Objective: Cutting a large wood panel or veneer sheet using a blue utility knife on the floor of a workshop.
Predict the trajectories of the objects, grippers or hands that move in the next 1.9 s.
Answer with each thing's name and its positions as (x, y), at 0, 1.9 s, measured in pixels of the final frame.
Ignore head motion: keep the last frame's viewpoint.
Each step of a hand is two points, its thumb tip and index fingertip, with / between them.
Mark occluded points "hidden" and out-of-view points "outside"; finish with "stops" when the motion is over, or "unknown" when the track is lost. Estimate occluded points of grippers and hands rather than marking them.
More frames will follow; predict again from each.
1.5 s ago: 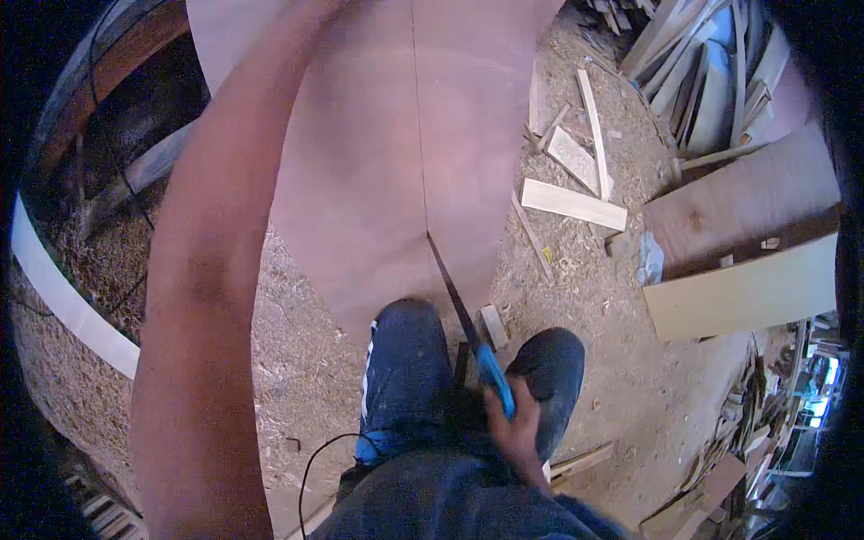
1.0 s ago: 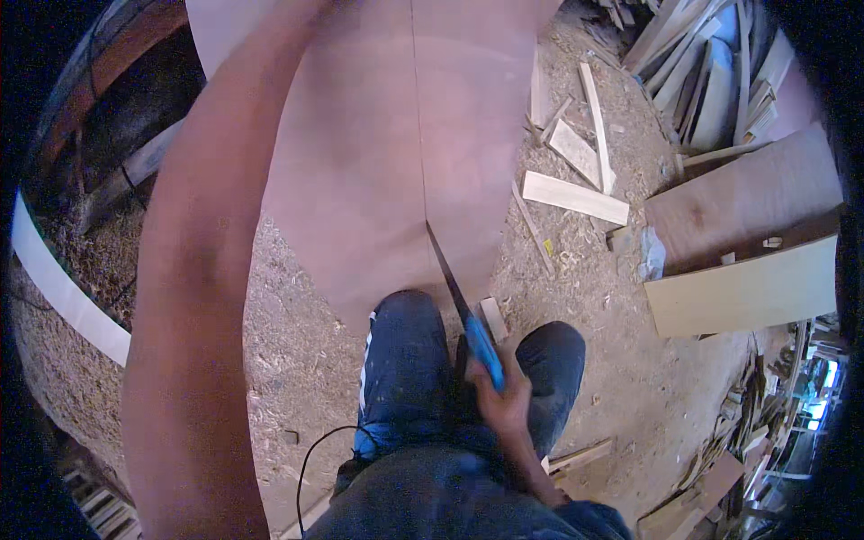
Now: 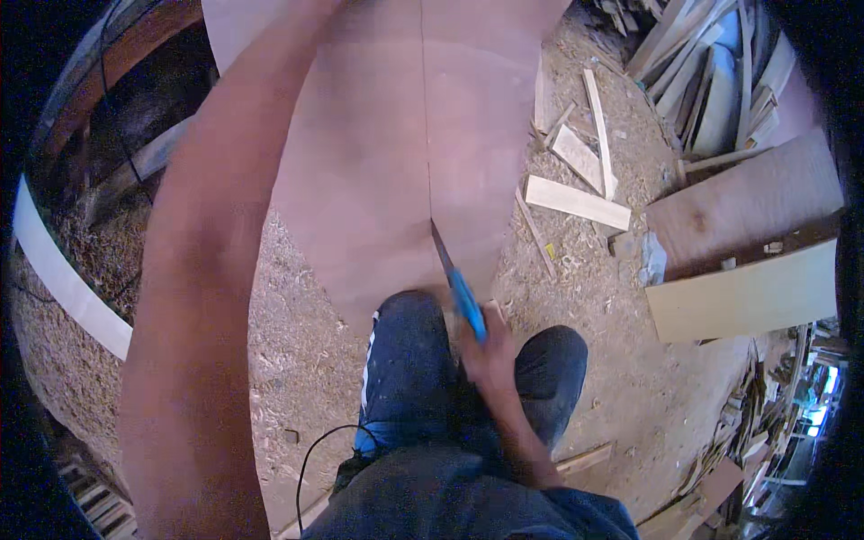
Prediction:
hand saw with blue handle: (458, 282) (476, 309)
right hand: (472, 320)/(478, 313) (482, 346)/(491, 337)

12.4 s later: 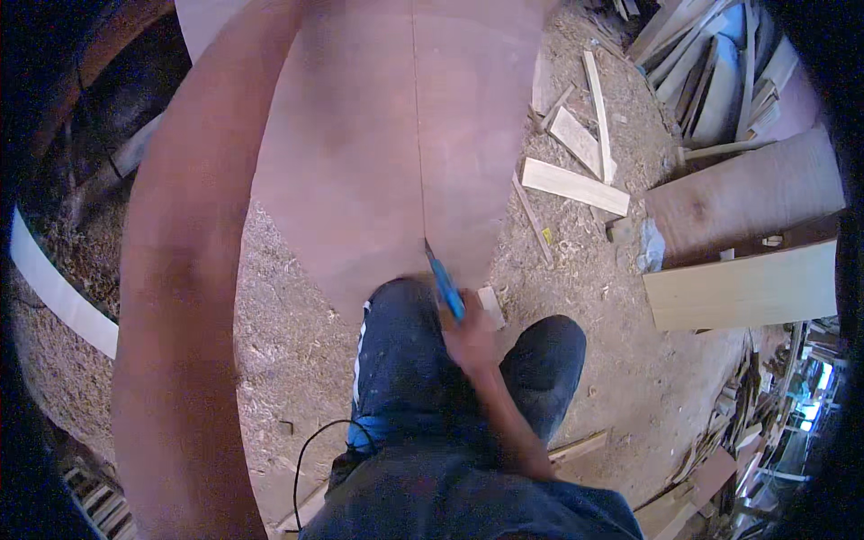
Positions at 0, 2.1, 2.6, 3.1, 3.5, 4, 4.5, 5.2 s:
right hand: (455, 305)/(466, 302) (455, 295)/(463, 292) (457, 292)/(465, 291) (459, 293)/(468, 290) (448, 296)/(460, 278) (420, 292)/(442, 278) (423, 296)/(439, 272) (433, 286)/(442, 265)

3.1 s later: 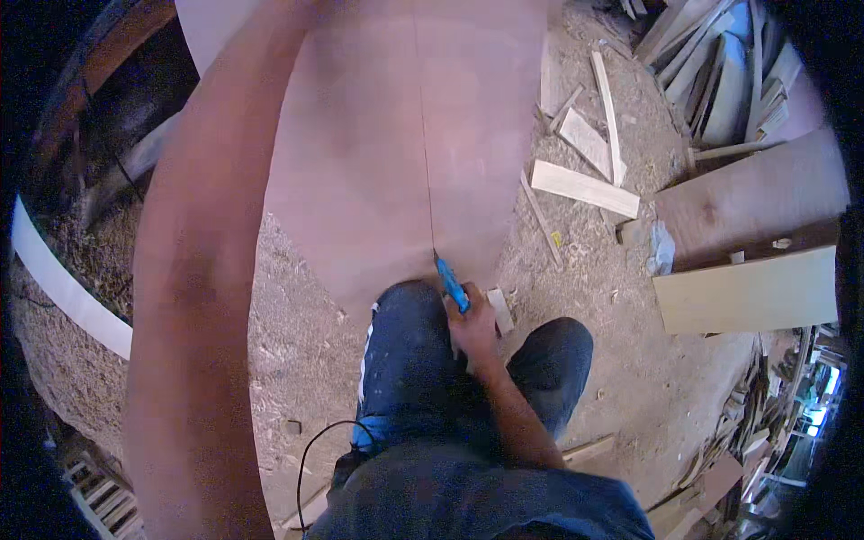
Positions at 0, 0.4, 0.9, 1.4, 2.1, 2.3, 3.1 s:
hand saw with blue handle: (448, 279) (446, 278) (425, 272) (432, 281) (442, 289) (454, 291) (451, 300)
right hand: (453, 295)/(461, 292) (442, 298)/(454, 280) (414, 295)/(435, 280) (417, 298)/(433, 274) (427, 288)/(436, 267) (437, 291)/(446, 266) (459, 359)/(474, 327)

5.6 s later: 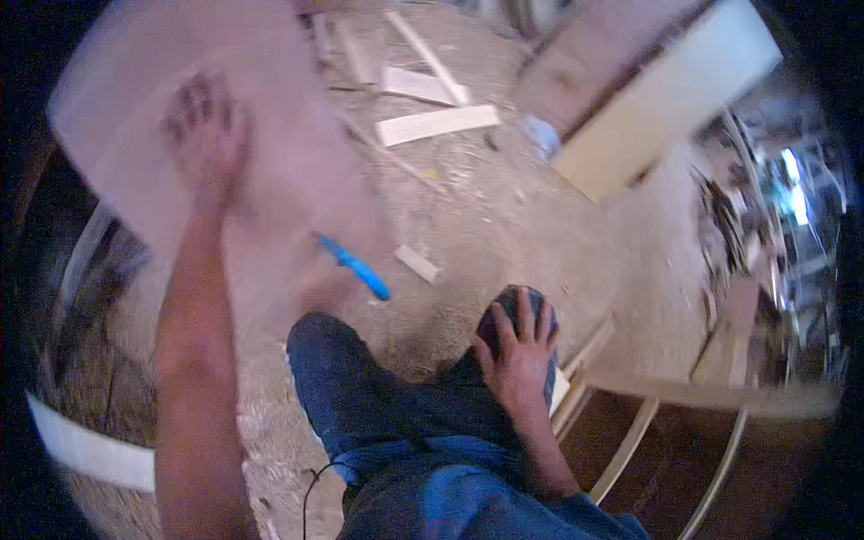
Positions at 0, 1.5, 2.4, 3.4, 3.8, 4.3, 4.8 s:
hand saw with blue handle: (351, 263) (322, 249) (370, 294) (383, 306) (337, 270) stops
right hand: (478, 343)/(496, 307) (334, 266)/(338, 256) (394, 313)/(396, 305) (410, 326)/(414, 320) (358, 288)/(362, 282) (357, 288)/(364, 281) (350, 282)/(358, 276)

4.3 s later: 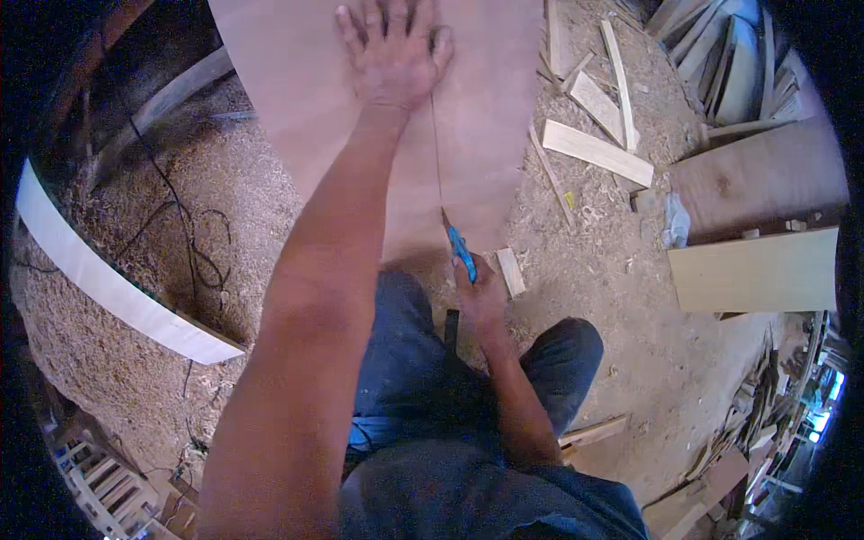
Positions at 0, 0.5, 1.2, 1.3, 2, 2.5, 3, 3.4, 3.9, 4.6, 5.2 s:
hand saw with blue handle: (458, 244) (459, 245) (469, 287) (479, 317) (472, 262) (473, 276) (481, 295) (477, 307) (463, 291) (474, 300) (467, 272)
right hand: (464, 274)/(472, 269) (459, 262)/(469, 260) (475, 321)/(481, 314) (487, 346)/(492, 337) (474, 292)/(481, 287) (476, 306)/(482, 298) (482, 328)/(491, 314) (481, 340)/(490, 327) (472, 322)/(478, 309) (483, 330)/(488, 323) (473, 303)/(480, 296)

